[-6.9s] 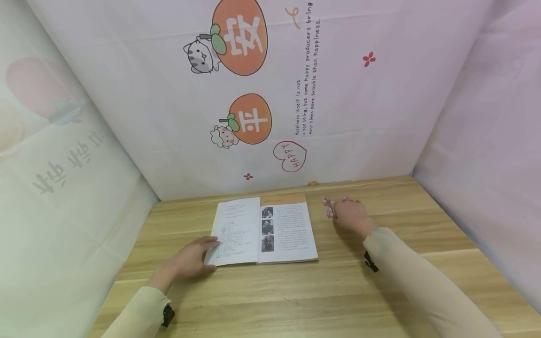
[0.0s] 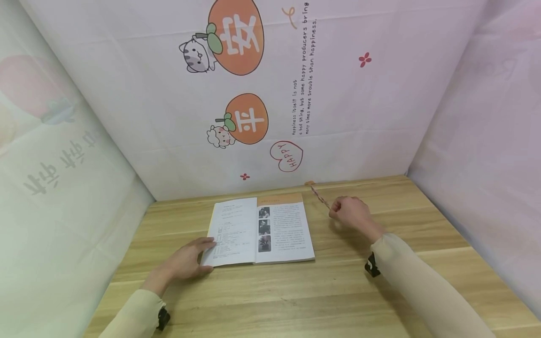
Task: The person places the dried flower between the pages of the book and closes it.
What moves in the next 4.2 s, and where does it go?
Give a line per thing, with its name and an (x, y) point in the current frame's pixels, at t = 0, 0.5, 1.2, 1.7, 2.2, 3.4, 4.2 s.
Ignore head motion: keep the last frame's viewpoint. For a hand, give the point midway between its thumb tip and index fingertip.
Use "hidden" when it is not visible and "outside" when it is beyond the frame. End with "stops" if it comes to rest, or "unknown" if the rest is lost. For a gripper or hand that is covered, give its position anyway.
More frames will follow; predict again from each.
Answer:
pink dried flower sprig: (321, 198) (318, 198) (314, 199) (312, 199) (308, 199) (301, 203) (298, 206)
right hand: (339, 213) (338, 214) (334, 214) (332, 215) (329, 215) (322, 218) (318, 221)

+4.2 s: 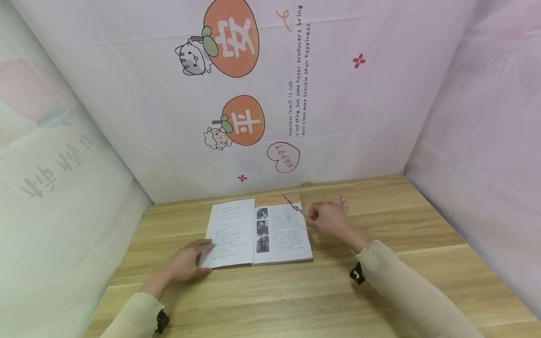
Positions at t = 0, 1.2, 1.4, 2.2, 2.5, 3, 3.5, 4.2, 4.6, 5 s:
pink dried flower sprig: (295, 207) (290, 209) (289, 210) (287, 213) (286, 214) (286, 216) (284, 218) stops
right hand: (315, 221) (311, 224) (310, 225) (309, 226) (308, 228) stops

